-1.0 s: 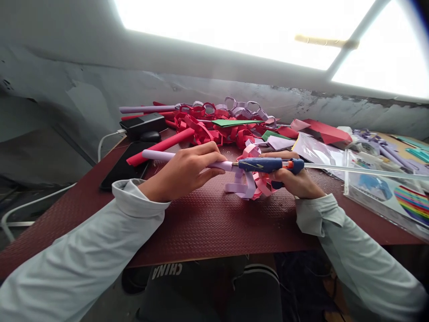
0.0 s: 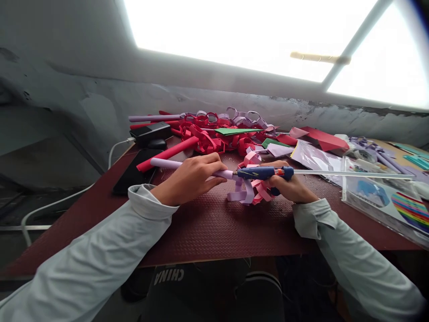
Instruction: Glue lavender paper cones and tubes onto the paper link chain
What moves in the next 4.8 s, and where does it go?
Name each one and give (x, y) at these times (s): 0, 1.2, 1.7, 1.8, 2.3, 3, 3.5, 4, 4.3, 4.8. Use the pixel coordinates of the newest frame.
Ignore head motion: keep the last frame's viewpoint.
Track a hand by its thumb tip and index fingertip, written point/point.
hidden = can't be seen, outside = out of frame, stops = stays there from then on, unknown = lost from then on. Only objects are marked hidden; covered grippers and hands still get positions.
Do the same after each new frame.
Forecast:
blue hot glue gun: (265, 174) (284, 157) (291, 154) (299, 156) (332, 195) (341, 200) stops
pink and lavender paper chain with lavender tubes: (253, 188) (252, 183) (249, 185) (249, 186) (245, 181) (239, 178) (237, 173) (237, 172) (239, 172) (236, 167)
left hand: (224, 179)/(228, 174) (224, 178)/(218, 178) (223, 182)/(217, 180) (222, 181)/(215, 181) (215, 176)/(211, 176) (206, 166)/(204, 165) (205, 163)/(203, 163) (206, 163)/(204, 166) (203, 162)/(202, 164) (185, 147)/(187, 142)
right hand: (266, 181)/(262, 176) (279, 165)/(276, 167) (285, 162)/(286, 167) (293, 163)/(297, 167) (335, 205)/(339, 200) (254, 167)/(253, 166) (232, 165)/(226, 157) (245, 134)/(247, 144) (408, 89)/(373, 92) (262, 156)/(256, 150)

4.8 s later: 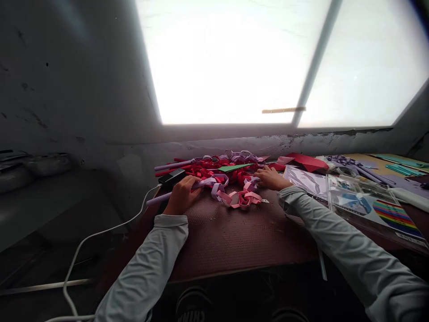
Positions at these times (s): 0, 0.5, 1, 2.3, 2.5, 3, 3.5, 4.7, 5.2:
pink and lavender paper chain with lavender tubes: (240, 196) (238, 168) (246, 173) (244, 185) (248, 184) (254, 168) (250, 172) (229, 160) (221, 140)
red paper chain with red tube: (225, 177) (225, 177) (225, 177) (225, 177) (225, 177) (225, 177) (225, 177) (207, 155) (207, 116)
left hand: (202, 186)/(202, 183) (194, 181)/(194, 177) (192, 182)/(191, 183) (203, 191)/(203, 190) (204, 191)/(205, 191) (202, 183)/(201, 180) (199, 188)/(199, 186) (165, 100)/(161, 91) (144, 6)/outside
right hand: (260, 183)/(254, 179) (275, 150)/(276, 149) (289, 135)/(290, 133) (283, 161)/(285, 161) (285, 161)/(286, 161) (307, 133)/(310, 134) (301, 144)/(299, 143) (279, 169)/(278, 172) (251, 165)/(248, 166)

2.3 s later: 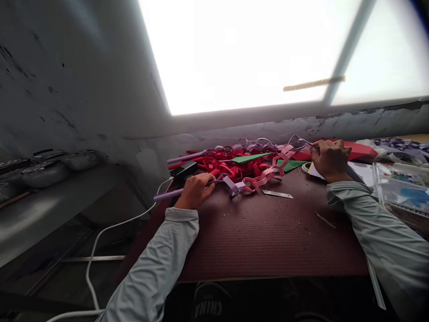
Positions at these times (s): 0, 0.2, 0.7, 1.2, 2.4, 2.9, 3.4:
pink and lavender paper chain with lavender tubes: (261, 177) (266, 176) (274, 157) (268, 162) (243, 148) (232, 125) (206, 153)
red paper chain with red tube: (235, 173) (235, 173) (235, 173) (235, 173) (211, 142) (209, 86) (178, 117)
left hand: (214, 184)/(215, 183) (215, 183)/(216, 184) (213, 175)/(212, 171) (210, 181)/(211, 178) (162, 78)/(157, 68) outside (110, 13)/outside
right hand: (312, 148)/(314, 147) (314, 147)/(315, 147) (349, 108)/(355, 109) (338, 124)/(335, 123) (305, 157)/(304, 161) (269, 153)/(266, 155) unknown

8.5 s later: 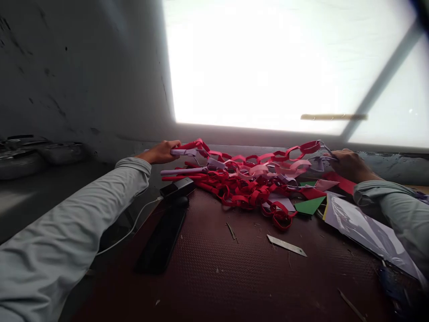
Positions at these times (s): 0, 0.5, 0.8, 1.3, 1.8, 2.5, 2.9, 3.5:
pink and lavender paper chain with lavender tubes: (260, 169) (247, 175) (245, 176) (254, 179) stops
red paper chain with red tube: (248, 161) (242, 168) (242, 166) (246, 167) stops
heap of red and lavender paper chains: (249, 193) (249, 193) (249, 193) (251, 194) (255, 191) (260, 188) stops
folded green paper piece: (309, 206) (309, 206) (309, 206) (309, 206) (324, 204) (356, 201) (356, 215) (356, 215)
left hand: (178, 157)/(177, 153) (180, 174)/(186, 166) (174, 175)/(182, 163) (216, 185)/(221, 177) (232, 210)/(231, 209) (237, 204)/(234, 200) (252, 209)/(249, 204) (246, 202)/(246, 196)
right hand: (325, 158)/(327, 162) (310, 188)/(309, 184) unknown

